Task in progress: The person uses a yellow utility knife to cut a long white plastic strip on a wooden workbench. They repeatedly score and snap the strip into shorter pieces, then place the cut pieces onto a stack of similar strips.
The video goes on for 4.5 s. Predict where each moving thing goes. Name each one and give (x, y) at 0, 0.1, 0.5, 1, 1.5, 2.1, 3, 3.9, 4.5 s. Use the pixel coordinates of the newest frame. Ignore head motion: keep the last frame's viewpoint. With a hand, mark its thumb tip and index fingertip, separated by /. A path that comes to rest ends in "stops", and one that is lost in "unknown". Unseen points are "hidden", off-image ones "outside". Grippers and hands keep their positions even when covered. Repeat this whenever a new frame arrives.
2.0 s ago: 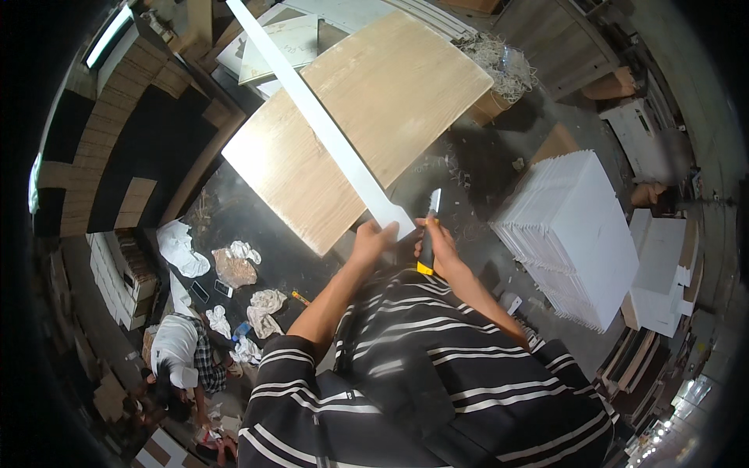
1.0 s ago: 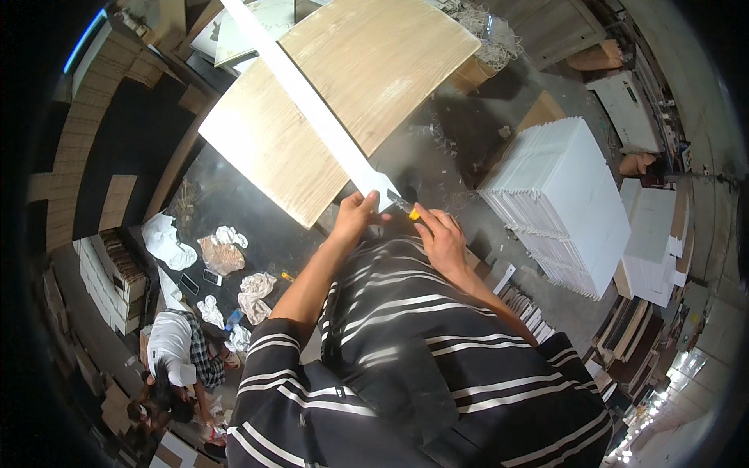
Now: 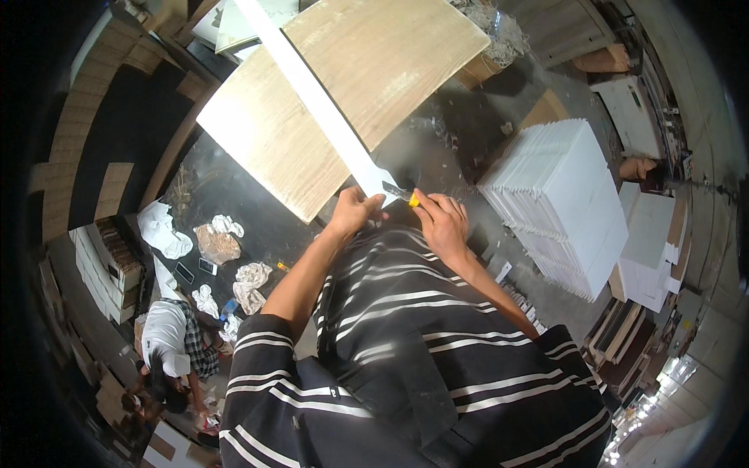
long white strip: (296, 73) (296, 73) (299, 79) (301, 79) (303, 82) (302, 85) (295, 99) (301, 103) (369, 85)
yellow utility knife: (414, 200) (408, 193) (399, 192) (400, 178) (376, 164) (372, 166) (304, 72) (330, 41) (406, 64)
left hand: (382, 195)/(381, 196) (381, 196)/(380, 197) (372, 199)/(371, 198) (375, 201)/(375, 196) (376, 202)/(374, 198) (374, 203)/(372, 199) (358, 242)/(359, 235) (293, 340)/(289, 335) (288, 186)/(278, 161)
right hand: (418, 211)/(418, 192) (413, 203)/(411, 184) (402, 201)/(398, 183) (407, 183)/(397, 169) (384, 171)/(376, 157) (378, 173)/(369, 159) (308, 79)/(305, 69) (327, 46)/(330, 40) (404, 68)/(407, 63)

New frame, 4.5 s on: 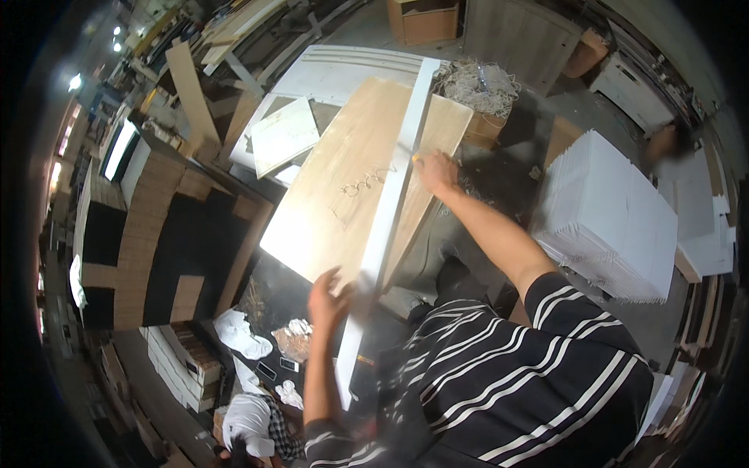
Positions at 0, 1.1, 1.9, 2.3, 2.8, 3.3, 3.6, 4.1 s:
long white strip: (393, 187) (386, 226) (372, 291) (375, 278) (373, 272) (380, 263) (382, 266) (390, 257)
yellow utility knife: (417, 159) (411, 150) (414, 143) (407, 156) (409, 157) (414, 155) (415, 155) (431, 145)
left hand: (349, 288)/(337, 269) (387, 284)/(382, 269) (370, 331)/(367, 324) (394, 193)/(385, 168) (401, 164)/(394, 148) (407, 161)/(403, 142) (409, 163)/(404, 143) (417, 162)/(417, 140)
right hand: (416, 164)/(417, 157) (412, 155)/(414, 148) (411, 148)/(415, 143) (407, 162)/(411, 158) (409, 167)/(411, 158) (418, 163)/(417, 153) (417, 162)/(418, 153) (432, 149)/(434, 141)

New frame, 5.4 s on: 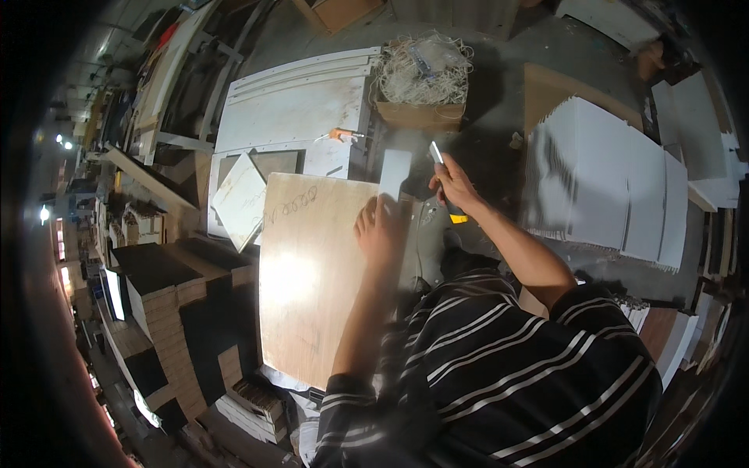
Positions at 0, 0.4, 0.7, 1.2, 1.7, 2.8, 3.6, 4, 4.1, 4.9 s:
long white strip: (389, 193) (386, 212) (386, 212) (388, 214) (387, 213) (395, 201) (394, 192) (383, 247) (377, 288) (374, 312)
yellow utility knife: (447, 185) (439, 176) (438, 173) (440, 176) (433, 174) (429, 185) (431, 214) (433, 179) (433, 176) (408, 326)
left hand: (398, 219)/(380, 195) (392, 248)/(369, 227) (390, 248)/(369, 227) (394, 246)/(370, 229) (390, 249)/(369, 226) (395, 235)/(378, 213) (394, 234)/(376, 210) (391, 271)/(362, 252) (386, 308)/(356, 293) (380, 344)/(356, 328)
right hand: (435, 169)/(433, 159) (419, 160)/(410, 148) (418, 156)/(407, 144) (425, 175)/(402, 162) (417, 157)/(411, 147) (422, 173)/(413, 154) (413, 213)/(391, 203) (413, 169)/(397, 157) (413, 168)/(397, 156) (396, 326)/(373, 327)

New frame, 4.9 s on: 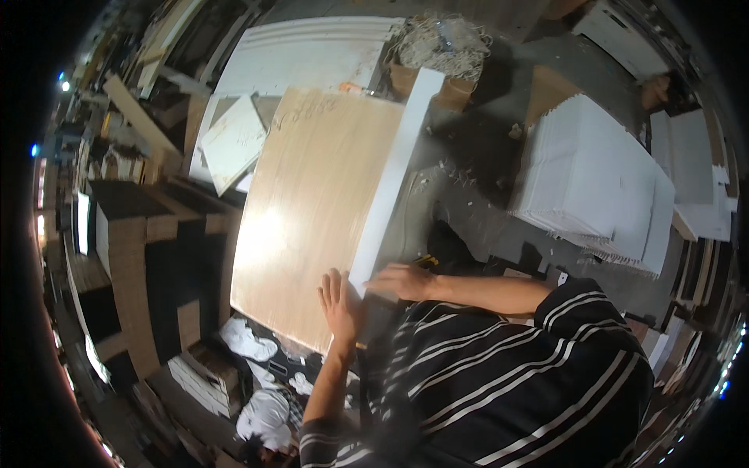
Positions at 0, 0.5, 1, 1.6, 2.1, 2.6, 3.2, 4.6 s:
long white strip: (365, 257) (367, 243) (383, 198) (395, 160) (390, 178) (391, 184) (404, 145) (413, 125)
yellow utility knife: (404, 273) (455, 112) (445, 146) (432, 194) (457, 94) (414, 240) (463, 84) (454, 111)
left hand: (366, 295)/(343, 272) (364, 296)/(343, 271) (386, 249)/(359, 224) (400, 196)/(377, 166) (362, 298)/(337, 276) (361, 302)/(343, 281) (368, 278)/(347, 256) (370, 293)/(343, 268)
right hand: (389, 273)/(366, 270) (447, 102)/(443, 82) (433, 132)/(425, 109) (417, 191)/(399, 170) (446, 82)/(437, 66) (395, 235)/(373, 225) (454, 74)/(450, 57) (442, 104)/(431, 86)

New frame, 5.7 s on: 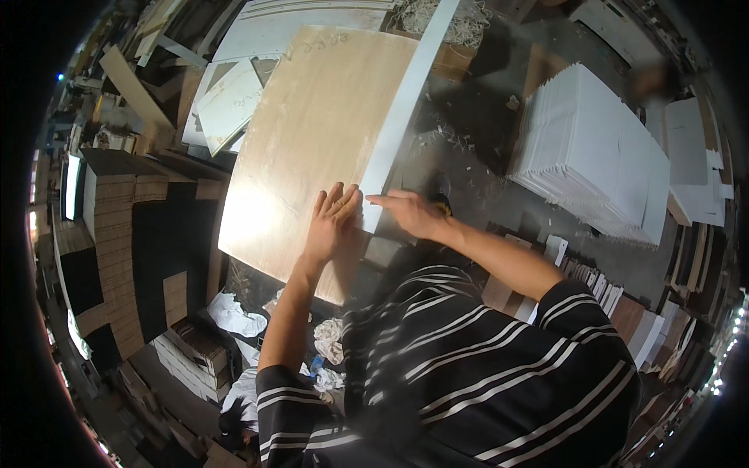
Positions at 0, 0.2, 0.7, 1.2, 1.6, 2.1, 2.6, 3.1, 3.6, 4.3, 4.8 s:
long white strip: (414, 76) (415, 78) (412, 83) (412, 87) (424, 59) (430, 61) (430, 55) (419, 69) (412, 85) (410, 90) (410, 93)
yellow utility knife: (417, 207) (415, 203) (419, 209) (401, 258) (466, 110) (470, 23) (432, 109) (407, 188) (405, 205) (410, 208) (411, 203)
left hand: (350, 218)/(358, 191) (354, 217)/(359, 192) (352, 217)/(359, 192) (350, 222)/(357, 194) (351, 233)/(358, 206) (352, 253)/(357, 225) (354, 249)/(358, 221) (356, 233)/(362, 205) (356, 222)/(365, 200) (356, 220)/(365, 196) (358, 219)/(361, 190)
right hand: (394, 202)/(371, 193) (396, 202)/(370, 195) (397, 215)/(371, 205) (383, 260)/(358, 250) (458, 100)/(457, 87) (463, 20)/(463, 9) (427, 108)/(412, 91) (399, 185)/(384, 168) (393, 205)/(377, 190) (395, 214)/(372, 206) (395, 208)/(372, 203)

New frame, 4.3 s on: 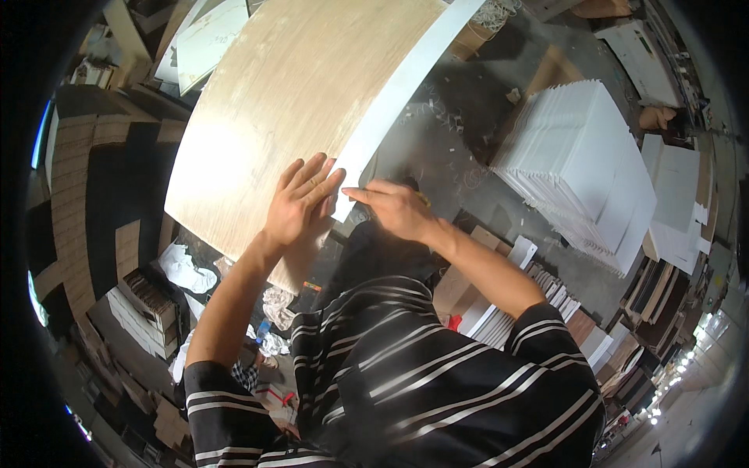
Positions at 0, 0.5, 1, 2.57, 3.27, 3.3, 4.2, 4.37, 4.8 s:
long white strip: (421, 56) (421, 60) (418, 60) (449, 27) (362, 97) (359, 99) (326, 146) (334, 142) (380, 279)
yellow utility knife: (392, 198) (394, 192) (399, 188) (410, 233) (370, 216) (366, 212) (269, 102) stops
left hand: (324, 195)/(340, 170) (326, 195)/(336, 163) (325, 196)/(337, 165) (350, 191)/(339, 160) (230, 288)/(231, 283) (228, 291)/(230, 285) (366, 265)/(360, 264) (351, 249)/(336, 251) (408, 271)/(383, 270)
right hand: (371, 197)/(346, 184) (372, 190)/(347, 181) (371, 187)/(347, 177) (393, 212)/(391, 198) (359, 206)/(364, 208) (351, 202)/(358, 202) (347, 143)/(322, 122) (357, 146)/(336, 127) (430, 242)/(404, 231)

